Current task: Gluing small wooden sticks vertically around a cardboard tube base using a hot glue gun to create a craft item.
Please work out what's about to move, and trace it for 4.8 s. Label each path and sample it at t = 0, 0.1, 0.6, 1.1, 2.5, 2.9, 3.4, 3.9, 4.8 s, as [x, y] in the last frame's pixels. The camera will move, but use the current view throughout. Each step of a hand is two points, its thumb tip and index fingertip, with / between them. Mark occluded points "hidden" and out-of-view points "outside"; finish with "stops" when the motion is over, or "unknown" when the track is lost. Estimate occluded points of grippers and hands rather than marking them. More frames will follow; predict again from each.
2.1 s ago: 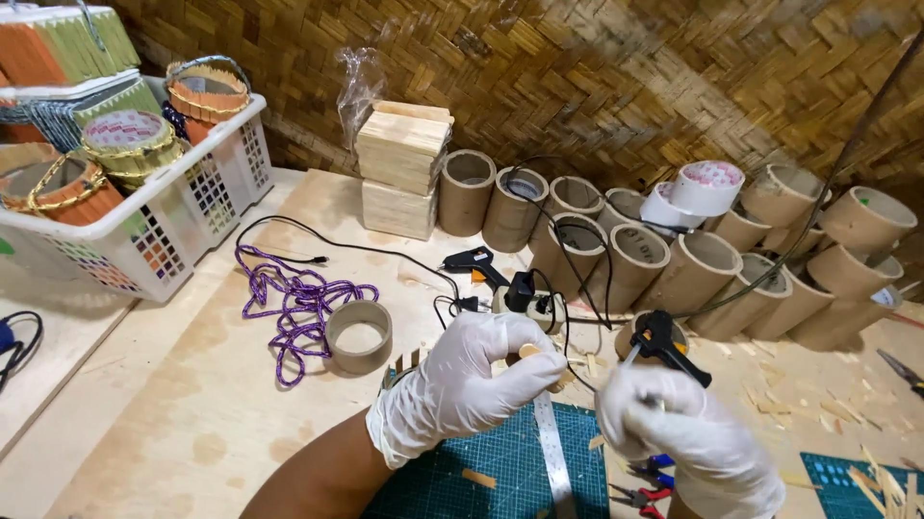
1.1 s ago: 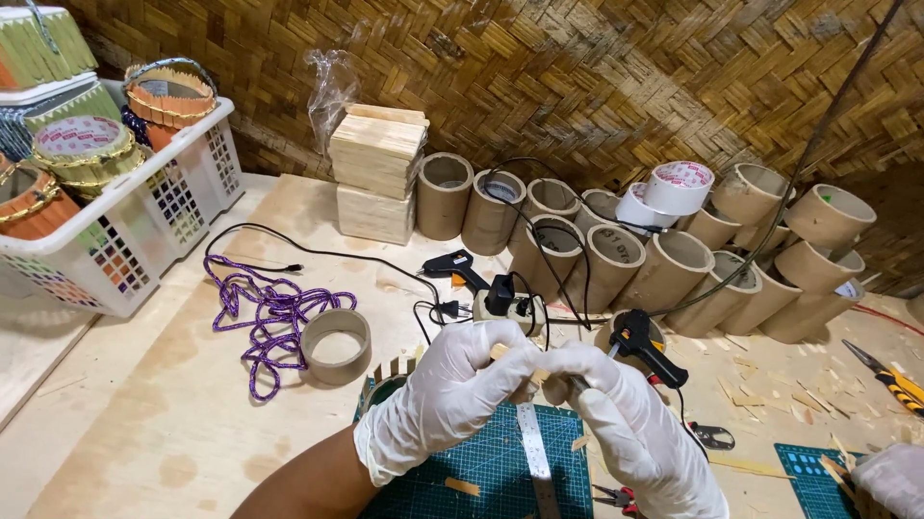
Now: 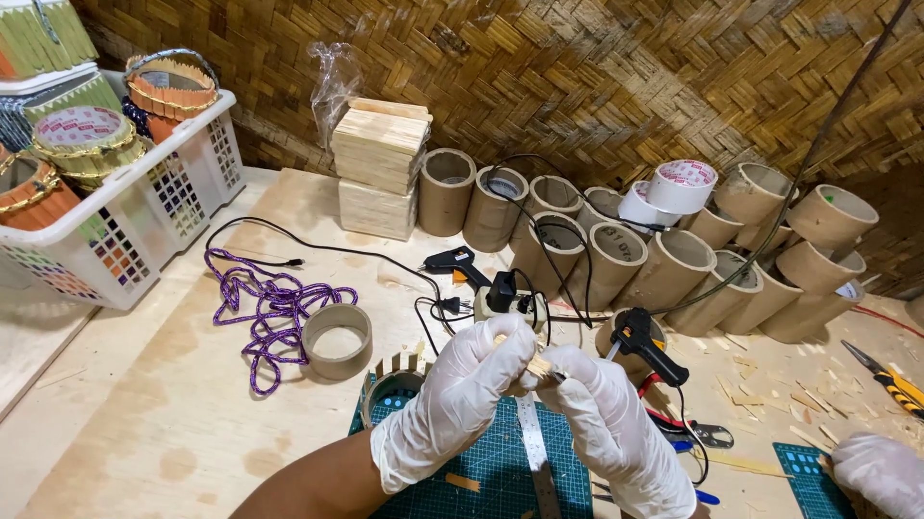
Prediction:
small metal clipper: [556, 376] [556, 377] [556, 376] [553, 375] [558, 375] [568, 394] hidden hidden hidden
left hand: [526, 331]/[530, 372] [526, 332]/[529, 373] [528, 333]/[532, 366] [525, 331]/[532, 363] [535, 342]/[530, 383] [521, 321]/[527, 361] [532, 332]/[518, 379] [538, 334]/[525, 373] [544, 336]/[526, 379]
right hand: [561, 375]/[525, 374] [561, 374]/[521, 371] [564, 376]/[525, 379] [560, 371]/[522, 378] [564, 381]/[544, 339] [582, 396]/[556, 412] [567, 388]/[532, 382] [566, 385]/[535, 375] [556, 386]/[536, 358]

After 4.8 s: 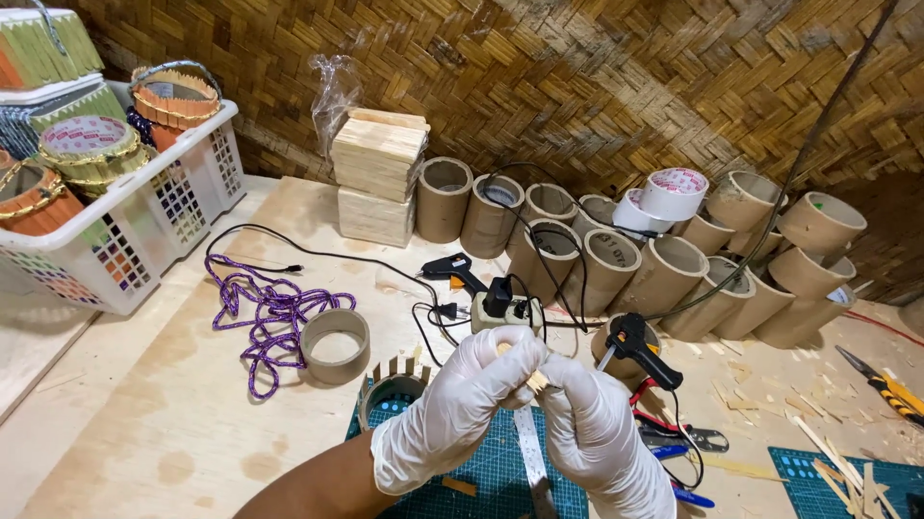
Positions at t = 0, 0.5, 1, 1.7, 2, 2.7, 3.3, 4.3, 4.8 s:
small notched wooden stick: [525, 371] [527, 375] [531, 375] [524, 382] [523, 386] [524, 391] [526, 397] [536, 380] [518, 352]
small metal clipper: hidden hidden hidden hidden [550, 397] [553, 402] [557, 409] [585, 388] hidden
left hand: [538, 340]/[521, 382] [538, 342]/[529, 386] [540, 343]/[536, 390] [530, 355]/[525, 404] [522, 370]/[519, 399] [533, 376]/[522, 399] [534, 380]/[522, 412] [545, 350]/[544, 393] [523, 328]/[511, 366]
right hand: [550, 390]/[531, 362] [548, 395]/[532, 357] [557, 400]/[536, 354] [556, 400]/[524, 400] [553, 399]/[545, 380] [559, 404]/[534, 395] [562, 416]/[536, 398] [549, 388]/[548, 385] [579, 357]/[560, 373]

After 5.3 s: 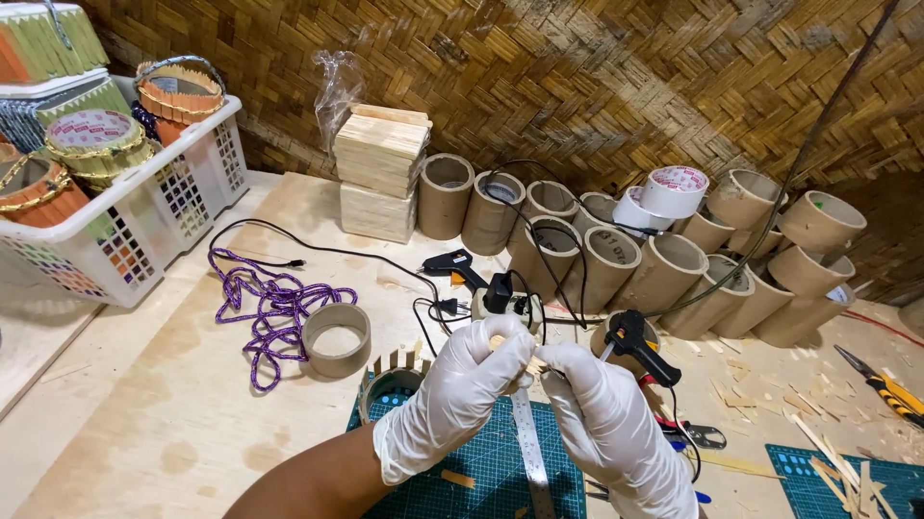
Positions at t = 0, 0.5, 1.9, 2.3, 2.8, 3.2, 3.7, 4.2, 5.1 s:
small notched wooden stick: [523, 359] [524, 365] [525, 375] [531, 383] [530, 388] [524, 381] [526, 383] [526, 380] [533, 387]
left hand: [528, 334]/[528, 369] [530, 338]/[526, 375] [530, 345]/[526, 394] [535, 354]/[537, 399] [536, 356]/[538, 401] [535, 351]/[521, 397] [535, 353]/[523, 396] [533, 351]/[523, 396] [544, 356]/[541, 392]
right hand: [549, 378]/[535, 350] [554, 382]/[536, 354] [550, 398]/[540, 353] [551, 392]/[532, 393] [554, 400]/[528, 403] [556, 401]/[530, 386] [552, 404]/[529, 377] [550, 405]/[538, 367] [548, 406]/[528, 382]

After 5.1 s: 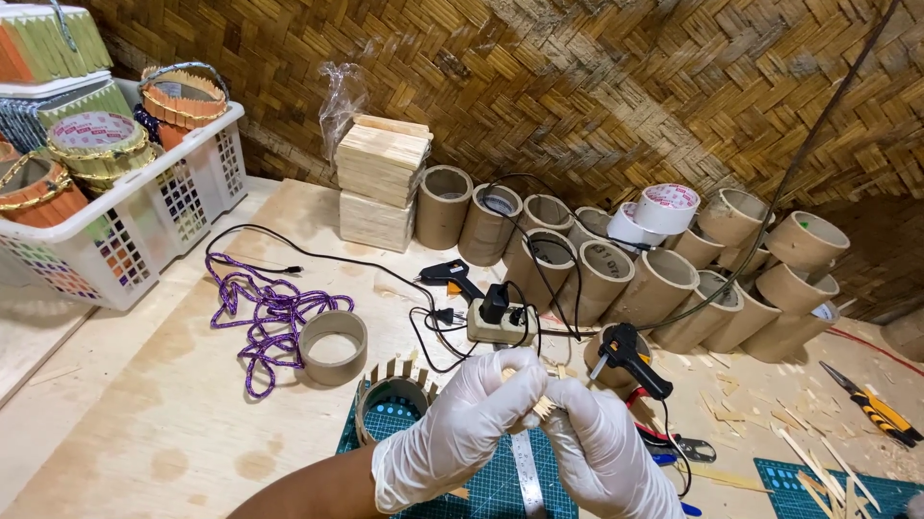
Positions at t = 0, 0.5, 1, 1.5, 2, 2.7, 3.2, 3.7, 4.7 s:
left hand: [543, 365]/[540, 401] [546, 378]/[534, 425] [534, 384]/[513, 415] [531, 395]/[501, 419] [539, 393]/[527, 426] [542, 386]/[528, 422] [542, 388]/[528, 418] [544, 395]/[530, 421] [539, 363]/[522, 408]
right hand: [546, 415]/[526, 391] [565, 428]/[534, 426] [550, 412]/[542, 398] [541, 419]/[531, 416] [528, 430]/[520, 428] [542, 408]/[522, 417] [562, 427]/[535, 409] [554, 419]/[543, 406] [558, 418]/[535, 392]

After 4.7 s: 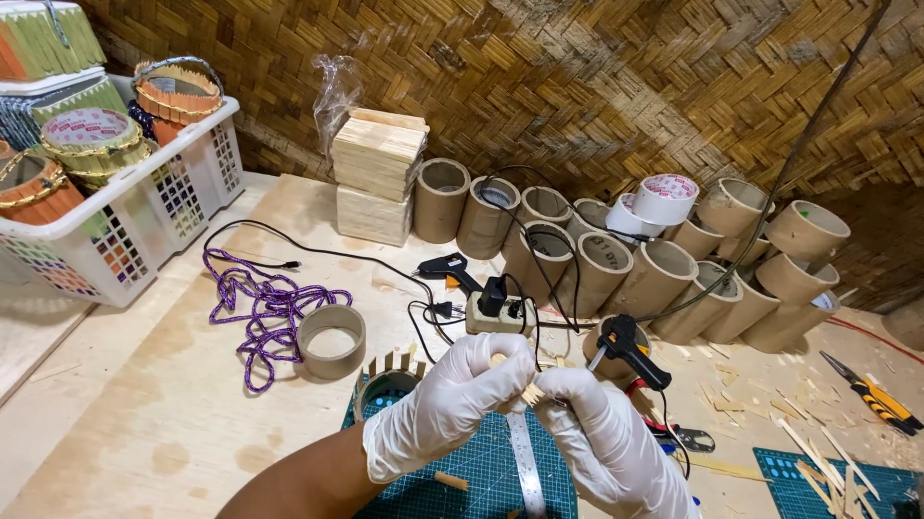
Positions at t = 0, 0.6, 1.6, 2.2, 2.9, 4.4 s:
small notched wooden stick: [521, 383] [524, 388] [529, 391] [529, 401] [522, 393] [526, 383]
small metal clipper: [557, 402] hidden hidden hidden [553, 410] [587, 391]
left hand: [532, 352]/[515, 397] [534, 361]/[522, 399] [542, 364]/[531, 404] [541, 374]/[528, 406] [531, 379]/[521, 398] [535, 357]/[524, 396]
right hand: [551, 406]/[528, 381] [545, 404]/[524, 393] [540, 409]/[524, 405] [557, 424]/[549, 451] [556, 410]/[525, 399] [549, 391]/[542, 388]

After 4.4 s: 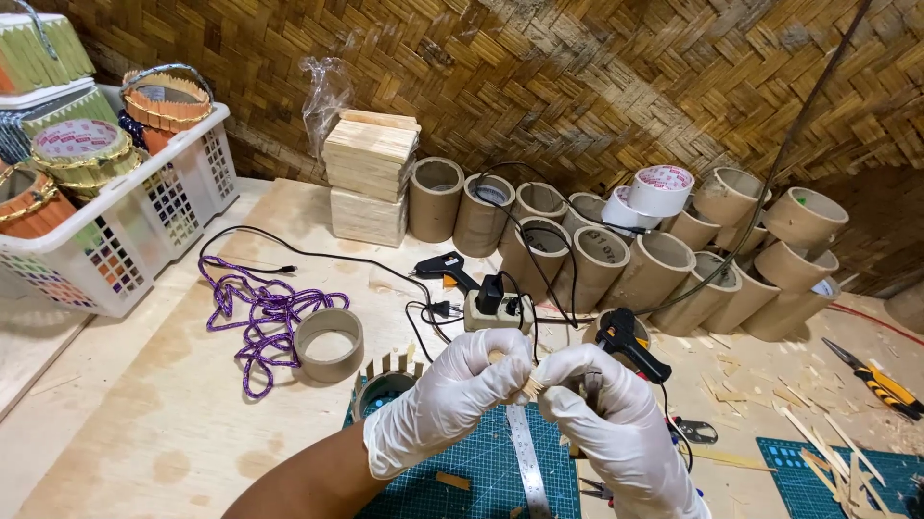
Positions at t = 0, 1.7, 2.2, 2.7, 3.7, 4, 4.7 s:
small notched wooden stick: [520, 379] [257, 213] [199, 211] [415, 263] [511, 353] [510, 356] [510, 369]
small metal clipper: [582, 385] hidden hidden hidden [550, 367] [549, 371] [546, 383]
left hand: [528, 353]/[519, 392] [242, 216]/[287, 212] [195, 212]/[231, 209] [388, 259]/[423, 267] [500, 331]/[490, 373] [503, 331]/[480, 371] [508, 343]/[488, 389]

